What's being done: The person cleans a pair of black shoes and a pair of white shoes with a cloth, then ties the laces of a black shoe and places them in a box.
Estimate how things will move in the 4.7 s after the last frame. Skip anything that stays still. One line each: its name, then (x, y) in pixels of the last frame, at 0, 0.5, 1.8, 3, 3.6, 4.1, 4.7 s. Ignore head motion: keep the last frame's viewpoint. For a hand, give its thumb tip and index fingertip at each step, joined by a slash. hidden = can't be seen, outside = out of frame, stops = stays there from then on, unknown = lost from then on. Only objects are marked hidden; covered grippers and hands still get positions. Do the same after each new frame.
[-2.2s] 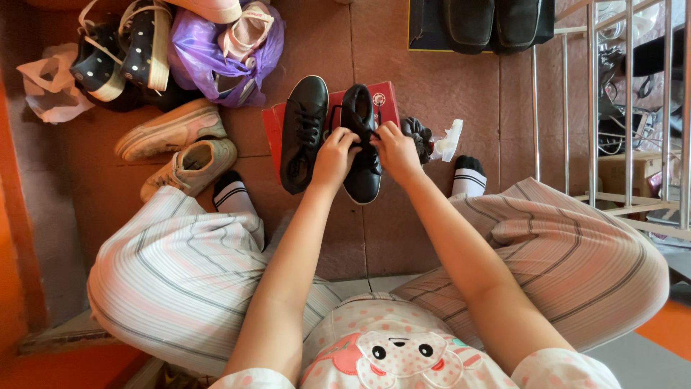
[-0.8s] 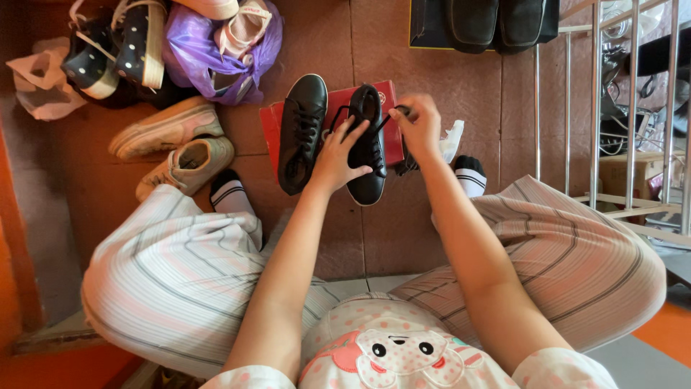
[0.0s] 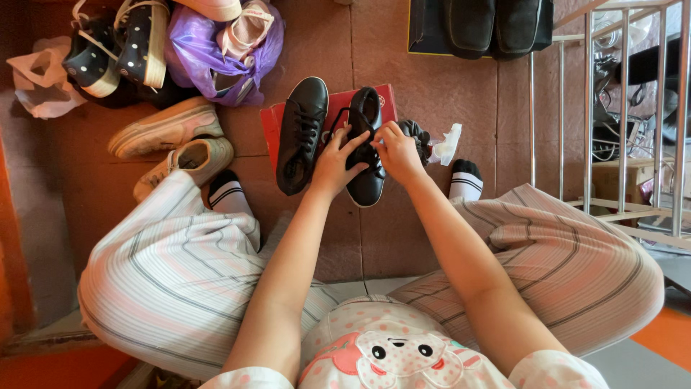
left hand: (366, 167)/(368, 132) (349, 138)/(360, 107) (349, 129)/(349, 124) (368, 126)/(365, 117) (365, 128)/(361, 122) (363, 125)/(363, 121) (368, 125)/(366, 121)
right hand: (373, 143)/(378, 140) (380, 138)/(377, 120) (388, 113)/(380, 128) (374, 128)/(384, 120) (376, 128)/(375, 122) (376, 125)/(375, 118) (375, 129)/(382, 124)

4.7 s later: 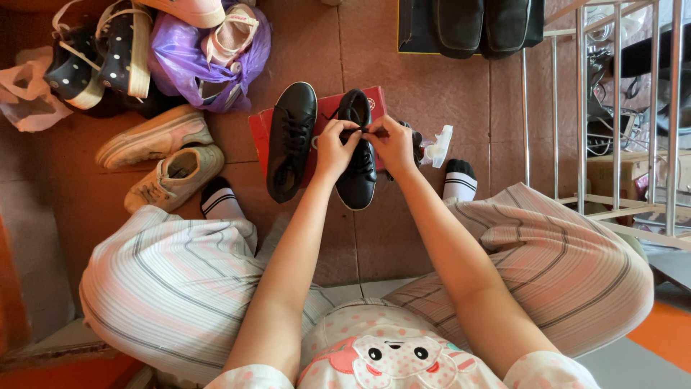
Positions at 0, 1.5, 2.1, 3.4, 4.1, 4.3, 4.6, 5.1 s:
black lace-up sneaker: (356, 150) (356, 152) (355, 153) (356, 154) (353, 154) (356, 152) (361, 145) (344, 140)
left hand: (359, 131)/(356, 127) (357, 130)/(353, 122) (355, 135)/(357, 131) (357, 135)/(357, 128) (342, 132)/(339, 128) (339, 142)/(335, 133) (339, 153)/(346, 138) (287, 174)/(266, 148)
right hand: (365, 135)/(372, 130) (366, 139)/(363, 130) (368, 137)/(370, 130) (373, 135)/(372, 130) (383, 140)/(387, 134) (368, 157)/(379, 137) (364, 149)/(383, 131) (375, 141)/(369, 110)

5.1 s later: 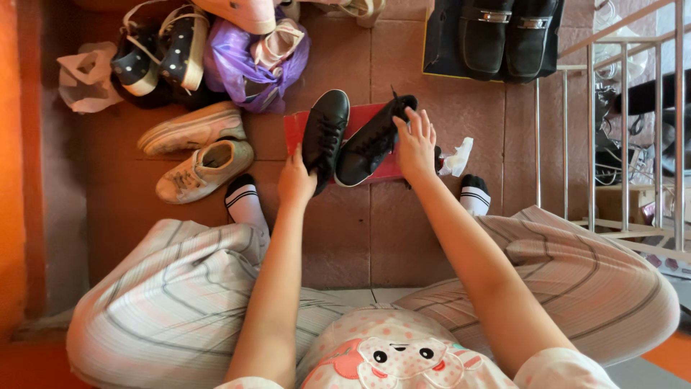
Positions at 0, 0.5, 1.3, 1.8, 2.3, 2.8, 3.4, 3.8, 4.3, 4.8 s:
black lace-up sneaker: (374, 142) (387, 126) (393, 121) (483, 26) (558, 83) (570, 97) (544, 112) (559, 92) (558, 82) (532, 103)
black lace-up sneaker: (324, 138) (313, 111) (357, 124) (443, 29) (540, 59) (568, 64) (529, 89) (531, 92) (531, 90) (502, 110)
left hand: (314, 171)/(297, 145) (311, 146)/(294, 129) (358, 159)/(343, 139) (441, 89)/(417, 54) (502, 109)/(503, 71) (513, 114)/(523, 86) (484, 116)/(490, 97) (506, 109)/(489, 102) (504, 111)/(495, 108) (476, 120)/(461, 109)
right hand: (402, 146)/(400, 115) (391, 145)/(411, 144) (392, 159)/(412, 123) (497, 88)/(518, 25) (538, 135)/(574, 92) (540, 147)/(578, 114) (527, 150)/(551, 124) (558, 128)/(568, 106) (563, 127)/(568, 104) (515, 123)/(526, 107)

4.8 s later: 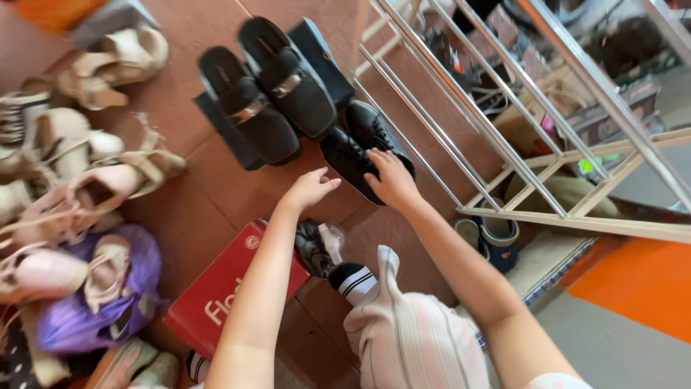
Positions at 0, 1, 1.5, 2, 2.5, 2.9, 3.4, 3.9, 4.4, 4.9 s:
white lace-up sneaker: (158, 374) (158, 374) (158, 374) (160, 329) (158, 330) (129, 356) (183, 275) (216, 265) stops
white lace-up sneaker: (121, 365) (121, 365) (121, 365) (120, 309) (102, 332) (115, 325) (209, 238) (258, 217) (250, 226) (250, 226)
red Fladeo shoebox: (235, 294) (250, 269) (208, 285) (238, 258) stops
left hand: (338, 181)/(325, 167) (244, 297)/(202, 299) (170, 323)/(159, 329) (158, 334)/(159, 341) (176, 330)/(163, 351) (163, 368)/(149, 371) (202, 293)/(185, 287) (218, 270)/(196, 278) (225, 278)/(207, 277) (297, 260)/(276, 245)
right hand: (369, 174)/(371, 149) (296, 303)/(250, 284) (196, 327)/(180, 311) (145, 301)/(106, 295) (139, 333)/(94, 313) (166, 336)/(145, 301) (258, 262)/(253, 245) (295, 237)/(301, 217) (305, 235)/(310, 228) (341, 220)/(358, 194)

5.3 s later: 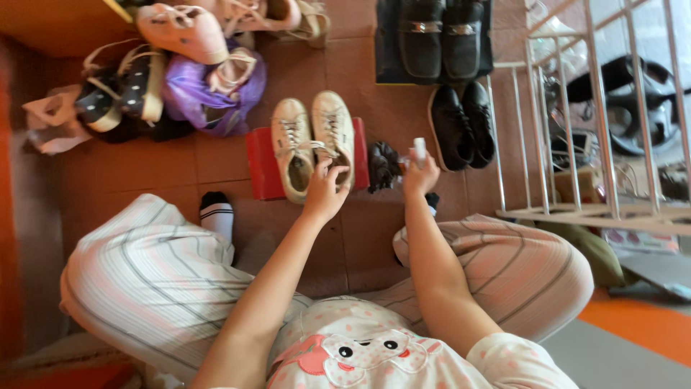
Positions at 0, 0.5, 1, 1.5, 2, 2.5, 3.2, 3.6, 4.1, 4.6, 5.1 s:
white lace-up sneaker: (294, 148) (294, 148) (294, 148) (294, 148) (287, 143) (280, 144) (281, 145) (275, 136) (269, 143) stops
white lace-up sneaker: (334, 138) (334, 138) (334, 138) (334, 138) (334, 138) (334, 138) (322, 138) (320, 136) (320, 136) (317, 128) (314, 127)
spray bottle with white trigger: (415, 160) (336, 152) (321, 159) (317, 152) (314, 178) (328, 182) (354, 192) (358, 196) stops
left hand: (349, 184)/(346, 168) (323, 186)/(313, 159) (322, 191)/(307, 157) (328, 190)/(313, 150) (283, 165)/(270, 154) (297, 171)/(287, 154) (334, 184)/(326, 165) (291, 166)/(290, 156) (304, 173)/(299, 162) (323, 170)/(313, 164) (311, 167)/(307, 165)
right hand: (412, 154)/(417, 150) (359, 109)/(363, 116) (360, 122)/(356, 120) (345, 127)/(338, 121) (312, 128)/(315, 144) (341, 129)/(339, 145) (365, 144)/(362, 165) (362, 151)/(358, 166) (356, 156)/(355, 173) (351, 158)/(348, 170) (351, 155)/(348, 171)

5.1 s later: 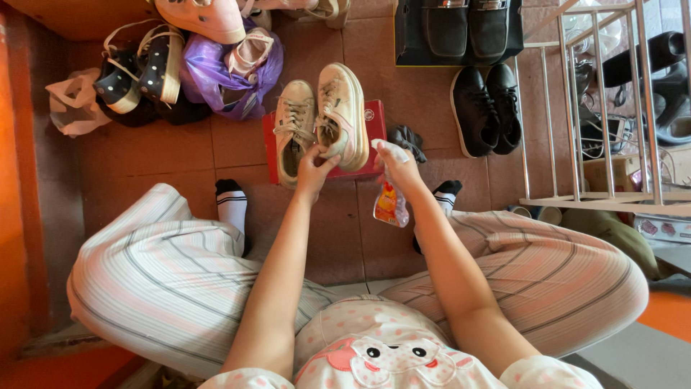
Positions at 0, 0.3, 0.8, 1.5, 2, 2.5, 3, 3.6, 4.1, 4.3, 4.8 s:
white lace-up sneaker: (341, 116) (349, 130) (348, 128) (361, 129) (367, 131) (367, 131) (364, 125) (362, 123) (370, 111) stops
spray bottle with white trigger: (391, 192) (396, 186) (396, 184) (397, 187) (387, 194) (401, 183) (396, 182) (405, 178) (455, 149) (450, 141) (450, 147)
crumpled black cloth: (406, 142) (406, 142) (406, 142) (406, 142) (406, 142) (406, 142) (406, 142) (406, 142) (443, 116) (441, 115) (457, 133)
left hand: (338, 158)/(333, 156) (347, 179)/(339, 170) (341, 162)/(321, 162) (335, 158)/(329, 156) (349, 161)/(319, 148) (348, 161)/(321, 148) (344, 155)/(331, 152) (346, 158)/(341, 173) (423, 155)/(424, 136) (412, 151)/(427, 133) (419, 141)/(419, 140)
right hand: (381, 145)/(376, 161) (395, 135)/(389, 157) (401, 136)/(394, 152) (394, 139)/(389, 159) (366, 150)/(370, 170) (407, 132)/(398, 147) (396, 136)/(390, 149) (412, 140)/(406, 153) (453, 142)/(470, 137) (444, 149)/(462, 137) (434, 168)/(435, 153)

